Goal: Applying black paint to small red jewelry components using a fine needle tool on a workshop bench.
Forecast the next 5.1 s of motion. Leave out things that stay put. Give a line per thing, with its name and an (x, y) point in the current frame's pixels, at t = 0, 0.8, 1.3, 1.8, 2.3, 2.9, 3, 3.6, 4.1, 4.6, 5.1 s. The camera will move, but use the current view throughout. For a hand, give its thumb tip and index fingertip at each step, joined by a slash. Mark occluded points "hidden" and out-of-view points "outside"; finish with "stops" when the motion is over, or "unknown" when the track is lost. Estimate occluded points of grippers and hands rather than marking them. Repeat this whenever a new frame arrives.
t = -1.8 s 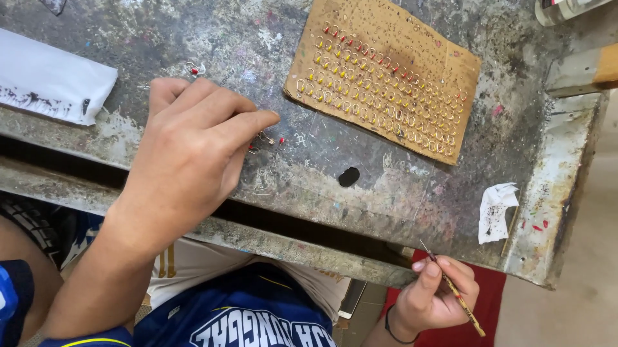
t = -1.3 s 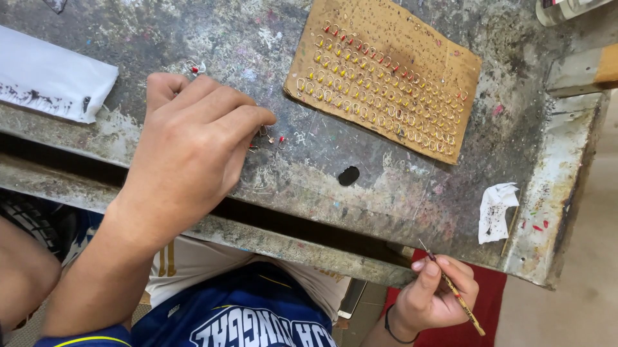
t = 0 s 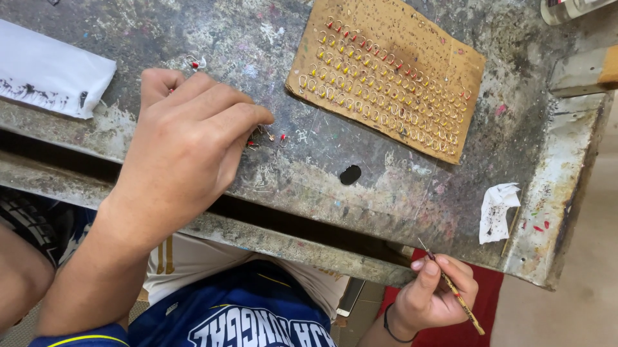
left hand: (247, 111)/(266, 122) (243, 111)/(260, 121) (242, 121)/(253, 129) (227, 131)/(258, 127) (246, 142)/(259, 146) (259, 134)/(257, 129) (257, 135)/(255, 128) (261, 139)/(257, 137) (267, 143)/(264, 139) (220, 151)/(216, 155) (241, 134)/(241, 141)
right hand: (434, 260)/(441, 263) (435, 260)/(442, 263) (436, 259)/(440, 261) (435, 261)/(443, 262) (436, 259)/(442, 262) (445, 267)/(442, 255) stops

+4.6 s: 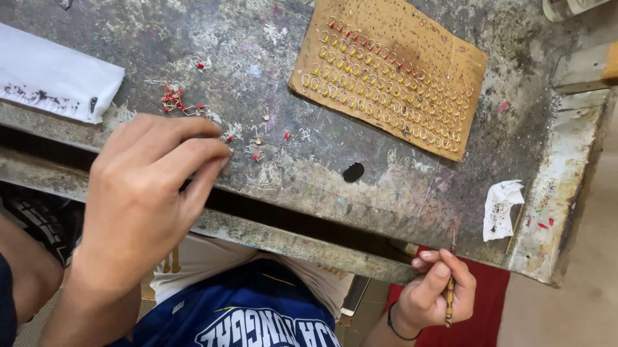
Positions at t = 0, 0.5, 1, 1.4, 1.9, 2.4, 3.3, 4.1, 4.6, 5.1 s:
fine needle tool with yellow patterned handle: (451, 284) (451, 283) (450, 282) (450, 283) (450, 284) (450, 284) (463, 297) (418, 210) (417, 209) (424, 285)
small red jewelry piece with wire hook: hidden hidden hidden hidden hidden hidden hidden (312, 229) (320, 228) (325, 225)
small red jewelry piece with wire hook: (257, 157) (257, 157) (267, 156) (274, 155) (292, 150) stops
left hand: (226, 149)/(222, 152) (246, 132)/(247, 139) (267, 136)/(260, 143) (272, 147)/(263, 150) (266, 118)/(272, 132) (299, 149)/(298, 161) (303, 186)/(301, 193) (312, 237)/(308, 238) (314, 228)/(312, 234) (316, 222)/(316, 229)
right hand: (447, 263)/(446, 253) (447, 263)/(445, 253) (446, 263)/(444, 251) (445, 264)/(444, 253) (446, 265)/(444, 253) (445, 265)/(443, 254) (455, 274)/(461, 267) (396, 191)/(397, 191) (395, 191)/(396, 191) (402, 266)/(412, 266)

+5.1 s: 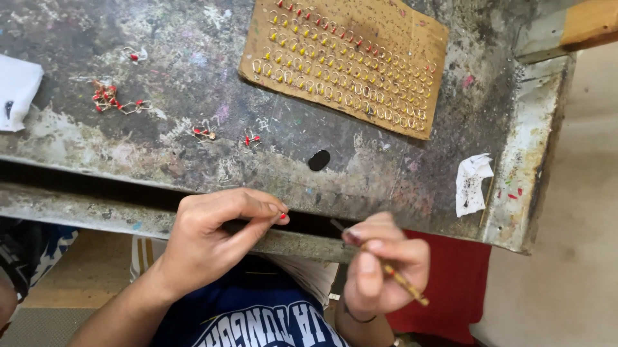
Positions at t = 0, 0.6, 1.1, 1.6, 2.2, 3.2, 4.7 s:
fine needle tool with yellow patterned handle: (386, 268) (337, 258) (330, 264) (335, 257) (335, 252) (333, 252) (343, 252)
right hand: (364, 251)/(374, 250) (309, 237)/(323, 240) (304, 240)/(317, 243) (306, 237)/(321, 240) (302, 234)/(317, 237) (301, 233)/(317, 237) (316, 234)/(329, 234)

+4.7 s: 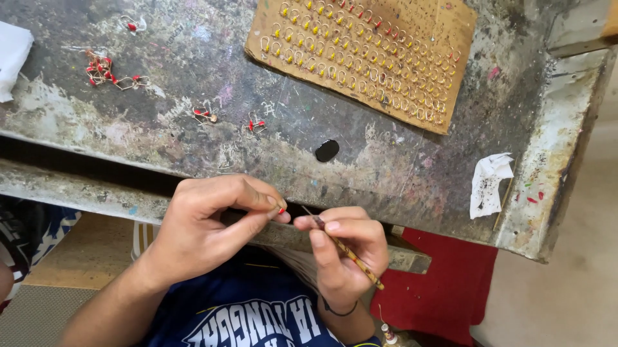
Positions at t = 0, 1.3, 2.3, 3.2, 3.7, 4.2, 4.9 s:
right hand: (318, 230)/(332, 230) (311, 234)/(328, 238) (302, 226)/(319, 231) stops

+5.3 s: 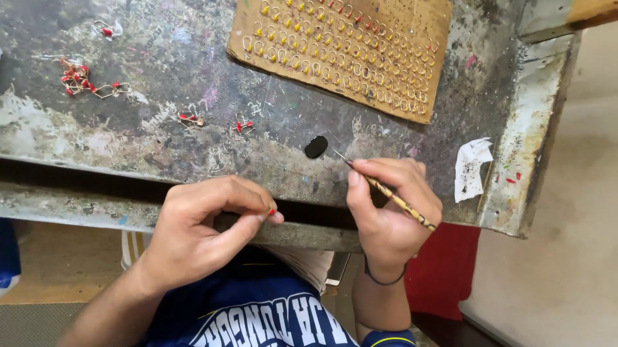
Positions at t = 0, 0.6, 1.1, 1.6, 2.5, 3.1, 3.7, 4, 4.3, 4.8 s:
fine needle tool with yellow patterned handle: (389, 194) (387, 195) (325, 250) (326, 248) (323, 249) (322, 250) (322, 250) (322, 250) (340, 257) (474, 212)
left hand: (261, 211)/(265, 219) (259, 213)/(256, 220) stops
right hand: (356, 165)/(357, 167) (357, 170)/(360, 169) (292, 233)/(308, 238) (292, 232)/(308, 236) (289, 233)/(304, 236) (290, 234)/(304, 237) (288, 234)/(304, 237) (289, 233)/(305, 236) (311, 245)/(328, 242) (467, 185)/(476, 192)

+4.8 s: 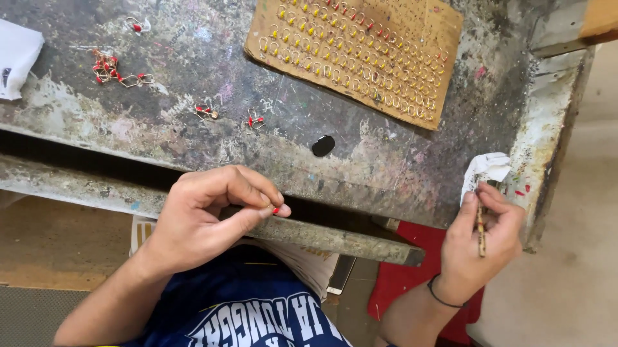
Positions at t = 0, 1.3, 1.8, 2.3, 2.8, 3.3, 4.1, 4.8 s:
fine needle tool with yellow patterned handle: (481, 222) (443, 266) (444, 265) (456, 264) (451, 263) (428, 239) (389, 180) (341, 249)
small red jewelry piece with wire hook: (259, 120) (259, 120) (259, 120) (259, 120) (259, 120) (268, 155) (281, 211) (283, 205)
right hand: (475, 193)/(484, 202) (426, 239)/(430, 239) (425, 239)/(431, 239) (439, 244)/(444, 241) (434, 238)/(439, 239) (405, 219)/(412, 215) (366, 163)/(367, 163) (317, 232)/(328, 233)

